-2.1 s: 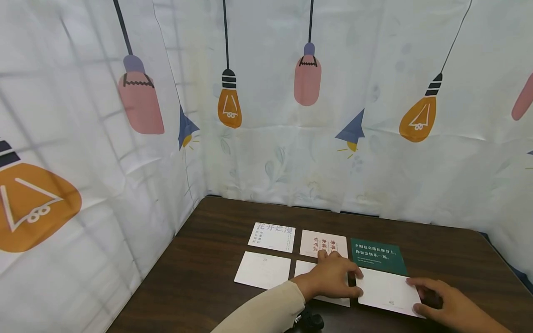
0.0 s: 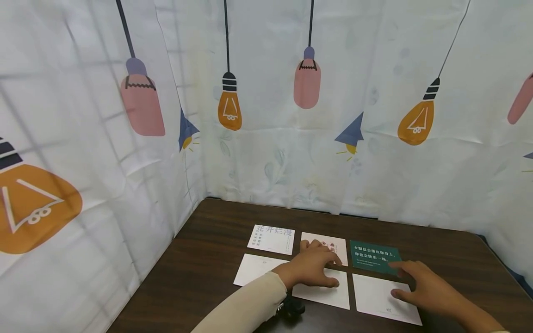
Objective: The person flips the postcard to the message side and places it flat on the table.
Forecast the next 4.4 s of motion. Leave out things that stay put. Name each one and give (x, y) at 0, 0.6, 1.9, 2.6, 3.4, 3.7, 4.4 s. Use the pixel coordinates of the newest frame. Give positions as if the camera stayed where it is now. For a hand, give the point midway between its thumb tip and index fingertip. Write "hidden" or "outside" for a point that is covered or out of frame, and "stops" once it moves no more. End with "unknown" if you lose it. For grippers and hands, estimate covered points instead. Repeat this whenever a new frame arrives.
left hand: (334, 279) (319, 269) (285, 251) (268, 246) (251, 238) (246, 237) (245, 237)
right hand: (385, 282) (365, 270) (334, 255) (320, 251) (308, 247) (303, 247) (293, 245)

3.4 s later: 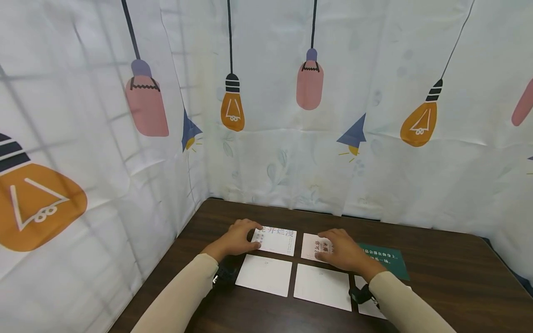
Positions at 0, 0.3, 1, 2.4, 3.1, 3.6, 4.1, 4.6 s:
left hand: (253, 239) (248, 237) (247, 237) (247, 236) (248, 237) (248, 235) (247, 232) (245, 225)
right hand: (310, 248) (305, 248) (295, 245) (286, 243) (286, 243) (285, 242) (288, 235) (290, 232)

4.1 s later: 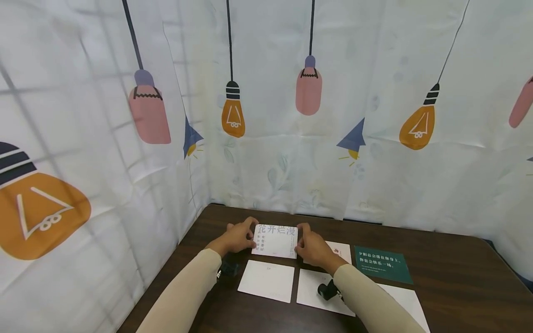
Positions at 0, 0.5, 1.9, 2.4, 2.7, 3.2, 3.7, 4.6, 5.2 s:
right hand: (289, 239) (291, 237) (293, 246) (292, 246) (291, 247) (291, 247) (288, 249) stops

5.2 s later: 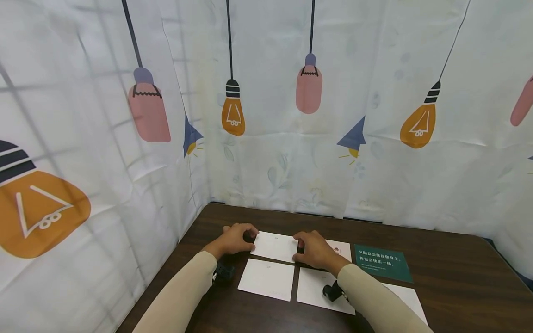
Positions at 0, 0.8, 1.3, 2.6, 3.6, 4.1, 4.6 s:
left hand: (248, 244) (269, 244) (282, 246) (297, 249) stops
right hand: (285, 251) (303, 250) (313, 251) (337, 256) stops

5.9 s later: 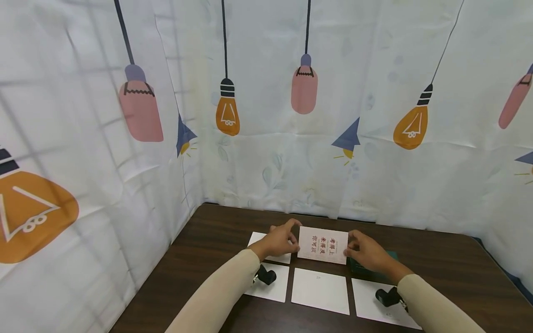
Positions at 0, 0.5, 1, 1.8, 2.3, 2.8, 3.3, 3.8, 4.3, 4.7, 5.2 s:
pale pink postcard with red text: (323, 245) (323, 245) (323, 243) (323, 250) (322, 248) (322, 249) (321, 253) stops
left hand: (293, 240) (291, 248) (291, 244) (292, 245) (295, 247) (295, 251) (294, 253) (295, 254) (295, 253) (300, 252) (310, 254)
right hand: (338, 249) (339, 255) (338, 253) (340, 254) (335, 255) (333, 256) (332, 259) (332, 261) (332, 261) (338, 258) (350, 259)

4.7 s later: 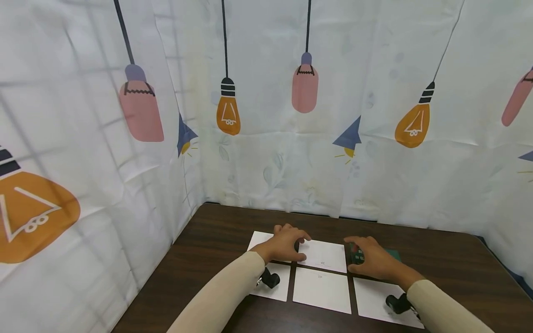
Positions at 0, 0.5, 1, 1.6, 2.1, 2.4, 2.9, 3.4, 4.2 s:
left hand: (301, 251) (311, 254) (320, 256) (331, 258) (336, 258) (338, 259) (345, 260) (348, 259) (351, 257)
right hand: (340, 257) (352, 258) (363, 261) (372, 262) (378, 261) (382, 261) (391, 262) stops

